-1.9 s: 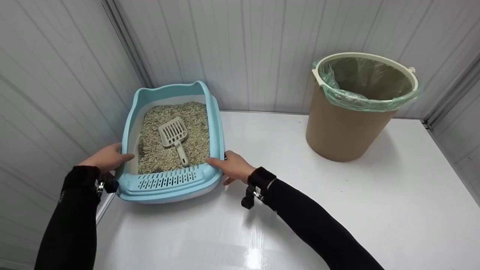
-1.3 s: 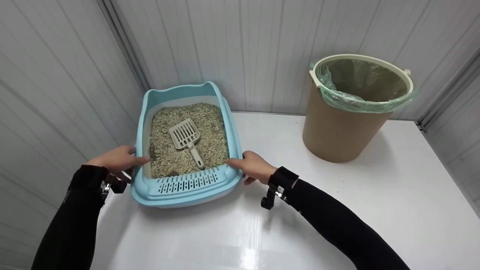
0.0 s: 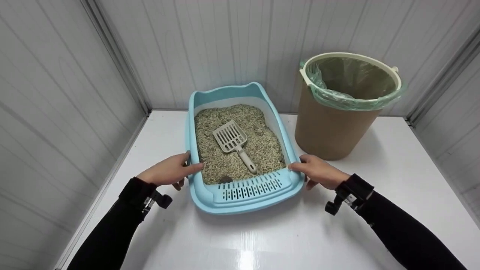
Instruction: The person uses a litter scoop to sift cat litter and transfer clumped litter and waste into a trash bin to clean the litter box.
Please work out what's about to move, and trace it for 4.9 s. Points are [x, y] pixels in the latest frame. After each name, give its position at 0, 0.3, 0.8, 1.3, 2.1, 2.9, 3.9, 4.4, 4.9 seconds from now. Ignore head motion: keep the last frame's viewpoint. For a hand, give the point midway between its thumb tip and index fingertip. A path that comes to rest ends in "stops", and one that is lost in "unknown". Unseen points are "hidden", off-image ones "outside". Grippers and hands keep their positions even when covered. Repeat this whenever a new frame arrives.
beige slotted litter scoop: [235, 144] [235, 144] [235, 144] [235, 144] [233, 142] [233, 140] [225, 146] [215, 153] [209, 157]
left hand: [200, 162] [198, 162] [185, 135] [190, 135] stops
right hand: [288, 168] [286, 166] [292, 155] [255, 159] [245, 162] [247, 153] [238, 140] [229, 144] [219, 152]

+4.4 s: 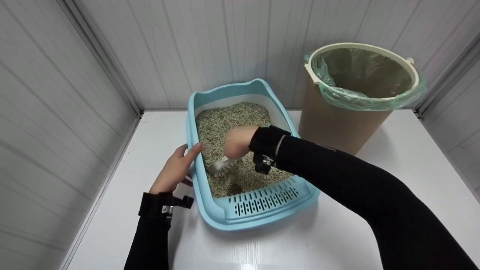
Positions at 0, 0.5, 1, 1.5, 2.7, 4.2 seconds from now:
beige slotted litter scoop: [222, 162] [216, 166] [210, 151] [212, 142] [226, 130] [238, 125]
right hand: [237, 151] [226, 161] [222, 155] [224, 148] [235, 142] [248, 137]

